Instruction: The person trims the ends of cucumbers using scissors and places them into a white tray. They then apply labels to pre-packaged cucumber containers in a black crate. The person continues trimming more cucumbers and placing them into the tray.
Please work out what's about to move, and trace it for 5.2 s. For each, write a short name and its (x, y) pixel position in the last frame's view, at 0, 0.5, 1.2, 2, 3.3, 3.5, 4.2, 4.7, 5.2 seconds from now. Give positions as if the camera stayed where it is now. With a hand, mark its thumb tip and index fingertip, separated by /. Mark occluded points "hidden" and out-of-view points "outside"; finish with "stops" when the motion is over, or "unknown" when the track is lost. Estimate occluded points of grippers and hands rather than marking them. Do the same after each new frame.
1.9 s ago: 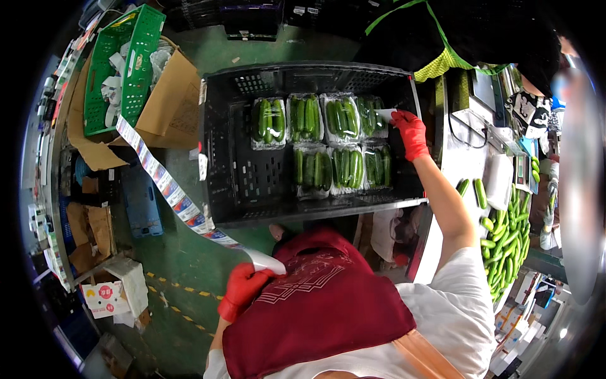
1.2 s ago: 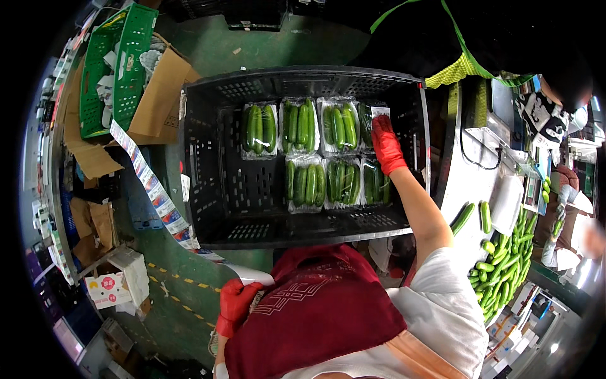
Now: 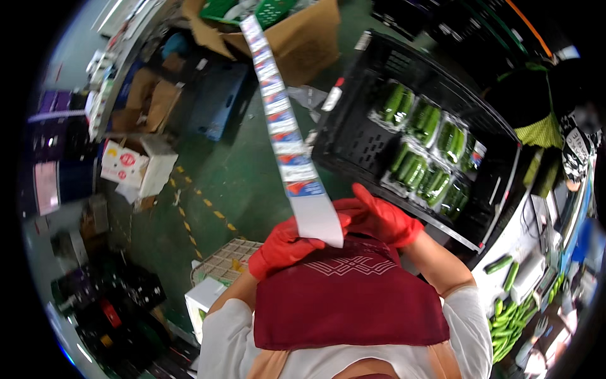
long strip of printed labels: (282, 128) (255, 144) (257, 149) (263, 144) (287, 100) (293, 106) (272, 132) (258, 140) (269, 139)
white, red and blue label: (301, 181) (268, 200) (274, 203) (274, 213) (454, 139) stops
white, red and blue label: hidden hidden hidden hidden (314, 160) (319, 160) (270, 189) (267, 212) (283, 214)
left hand: (321, 244)/(335, 223) (284, 251)/(291, 236) (286, 225)/(293, 220) (294, 236)/(300, 234) (320, 221)/(327, 216) (325, 220)/(333, 215) (268, 238)/(271, 196) (295, 224)/(298, 222) (303, 231)/(309, 230)
right hand: (362, 185)/(336, 202) (280, 178)/(262, 181) (285, 211)/(281, 198) (293, 221)/(285, 220) (444, 153)/(448, 139) (441, 161)/(451, 141) (286, 177)/(281, 177) (290, 223)/(279, 211) (305, 221)/(297, 212)

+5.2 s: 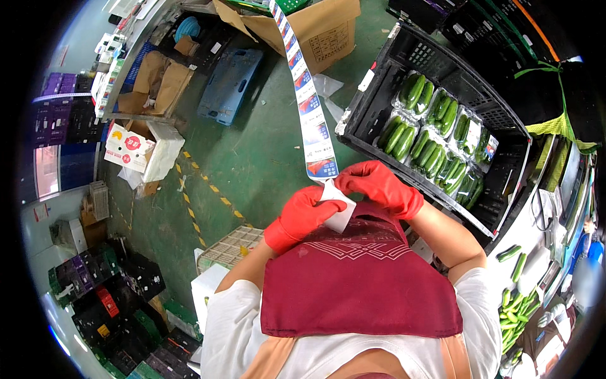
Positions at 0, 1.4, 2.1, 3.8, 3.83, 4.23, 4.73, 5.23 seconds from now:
long strip of printed labels: (310, 109) (312, 91) (321, 103) (299, 91) (298, 90) (320, 73) (309, 96) (310, 97)
white, red and blue label: (328, 182) (445, 110) stops
white, red and blue label: hidden (330, 148) (330, 141) (325, 155) (327, 153) (383, 125) (421, 87) hidden
left hand: (338, 206)/(342, 206) (347, 202)/(345, 197) (340, 212)/(344, 201) (332, 179)/(336, 181) (333, 178)/(338, 180) (339, 183)/(338, 185) (324, 189)/(306, 195) (321, 192)/(313, 197)
right hand: (344, 194)/(334, 185) (434, 120)/(438, 112) (402, 126)/(391, 125) (345, 172)/(329, 157) (348, 165)/(330, 154) (392, 124)/(388, 126) (418, 100)/(418, 95) (409, 95)/(415, 82)

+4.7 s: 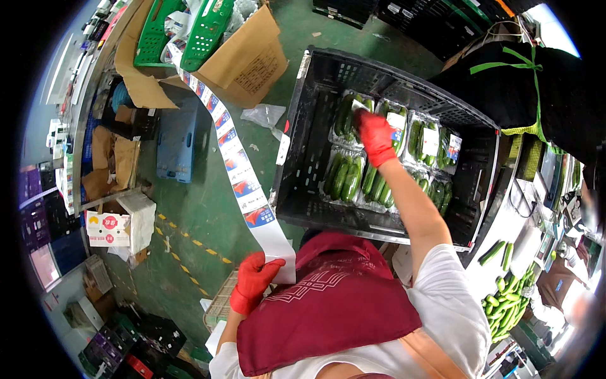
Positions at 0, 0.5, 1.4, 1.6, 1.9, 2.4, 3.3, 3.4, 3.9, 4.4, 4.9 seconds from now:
long strip of printed labels: (239, 171) (239, 171) (210, 194) (201, 216) (202, 225) (235, 199) (260, 155) (260, 157) (260, 167) (247, 212) (221, 211)
white, red and blue label: (361, 107) hidden hidden hidden (366, 122) stops
white, red and blue label: (256, 210) (256, 210) (237, 253) (240, 267) (246, 279) (301, 251) (446, 191) (446, 194) stops
white, red and blue label: hidden hidden hidden hidden hidden hidden hidden hidden hidden (280, 267) (247, 277)
left hand: (280, 262)/(266, 271) (278, 266)/(273, 271) (256, 271)/(255, 257) (261, 274)/(265, 269) (264, 278)/(268, 277) (283, 281)/(284, 280) (293, 258)/(294, 253) (294, 259)/(295, 254) (294, 263)/(296, 257) (293, 301)/(295, 292) (270, 283)/(274, 274)
right hand: (361, 121)/(361, 115) (348, 124)/(352, 106) (235, 248)/(235, 241) (252, 275)/(240, 267) (254, 270)/(250, 267) (315, 237)/(311, 238) (447, 198)/(444, 194) (442, 202)/(439, 200) (432, 220)/(431, 212) (294, 248)/(281, 266) (246, 256)/(244, 252)

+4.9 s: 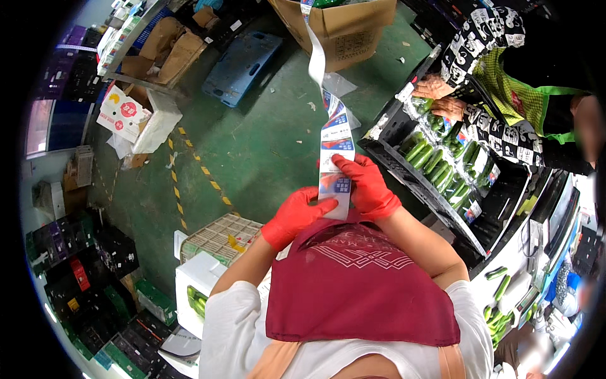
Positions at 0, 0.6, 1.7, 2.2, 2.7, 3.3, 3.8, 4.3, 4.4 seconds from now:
long strip of printed labels: (331, 106) (348, 120) (338, 107) (384, 87) (377, 99) (330, 105) (318, 121) (345, 112) (340, 117)
white, red and blue label: (335, 174) (346, 186) (457, 190) stops
white, red and blue label: hidden hidden (349, 182) (365, 172) (364, 167) (323, 168) (336, 190) (368, 194) (409, 185)
left hand: (334, 203)/(337, 198) (350, 212)/(352, 212) (352, 211)/(347, 210) (363, 200)/(361, 200) (362, 200)/(362, 198) (322, 210)/(318, 179) (340, 211)/(342, 207) (343, 219)/(347, 214) (343, 218)/(344, 216)
right hand: (337, 158)/(329, 157) (360, 193)/(352, 196) (471, 190)/(469, 184) (455, 199)/(455, 194) (453, 194)/(446, 193) (322, 164)/(313, 160) (348, 200)/(342, 191) (395, 191)/(387, 188) (441, 178)/(434, 176)

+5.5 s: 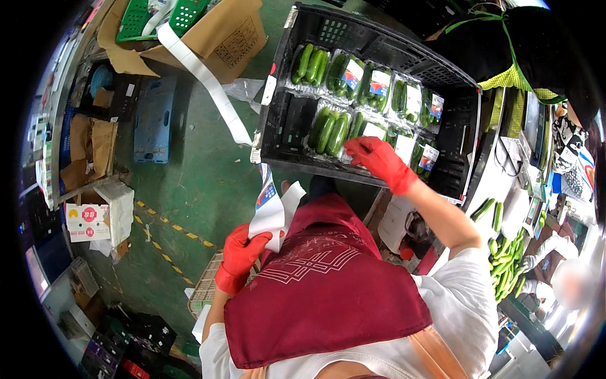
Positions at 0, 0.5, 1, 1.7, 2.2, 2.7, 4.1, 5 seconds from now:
long strip of printed labels: (241, 137) (206, 169) (207, 164) (235, 141) (238, 133) (237, 124) (220, 142) (220, 125)
white, red and blue label: (266, 192) (235, 201) (248, 227) (275, 222) (341, 105) (335, 127) (331, 134) (331, 134)
white, red and blue label: hidden hidden hidden hidden (260, 195) (255, 193) (244, 221) (287, 182)
left hand: (267, 237)/(268, 229) (254, 262)/(252, 241) (265, 242)/(267, 236) (281, 244)/(282, 239) (268, 236)/(271, 234) (267, 237)/(270, 234) (261, 235)/(264, 228) (272, 244)/(276, 244)
right hand: (348, 149)/(344, 155) (232, 202)/(226, 204) (263, 238)/(257, 228) (282, 222)/(277, 218) (338, 113)/(339, 111) (329, 149)/(331, 146) (261, 212)/(257, 200) (294, 171)/(298, 171)

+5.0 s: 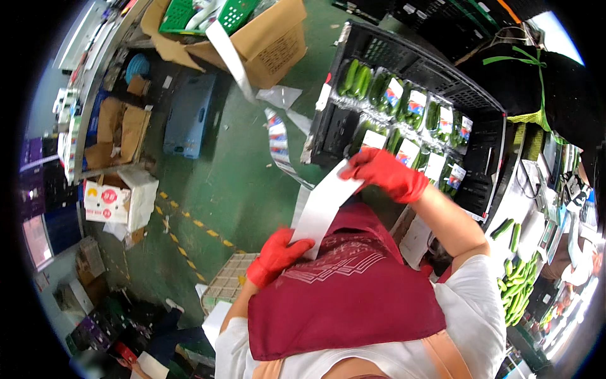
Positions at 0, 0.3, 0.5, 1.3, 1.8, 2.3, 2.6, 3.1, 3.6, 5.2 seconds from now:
long strip of printed labels: (273, 123) (282, 115) (293, 116) (258, 149) (233, 160) (249, 166) (251, 166) (248, 166) (254, 161) (245, 80)
white, red and blue label: (339, 183) (379, 75) (361, 66) (356, 77) stops
white, red and blue label: hidden (289, 195) (298, 196) (277, 201) (279, 229) (281, 228) (289, 236) (293, 227) (298, 197) (377, 167)
left hand: (309, 242)/(312, 243) (300, 238)/(303, 234) (297, 239)/(299, 236) (294, 263)/(297, 250) (287, 271)/(283, 241) (298, 245)/(299, 241) (306, 245)/(305, 247) (301, 243)/(310, 243) (293, 244)/(303, 241) (208, 135)/(214, 129)
right hand: (344, 174)/(345, 175) (383, 73)/(385, 70) (364, 73)/(365, 76) (286, 179)/(276, 198) (260, 208)/(255, 204) (291, 242)/(285, 233) (301, 242)/(298, 237) (305, 221)/(289, 224) (310, 181)/(304, 188) (397, 160)/(389, 162)

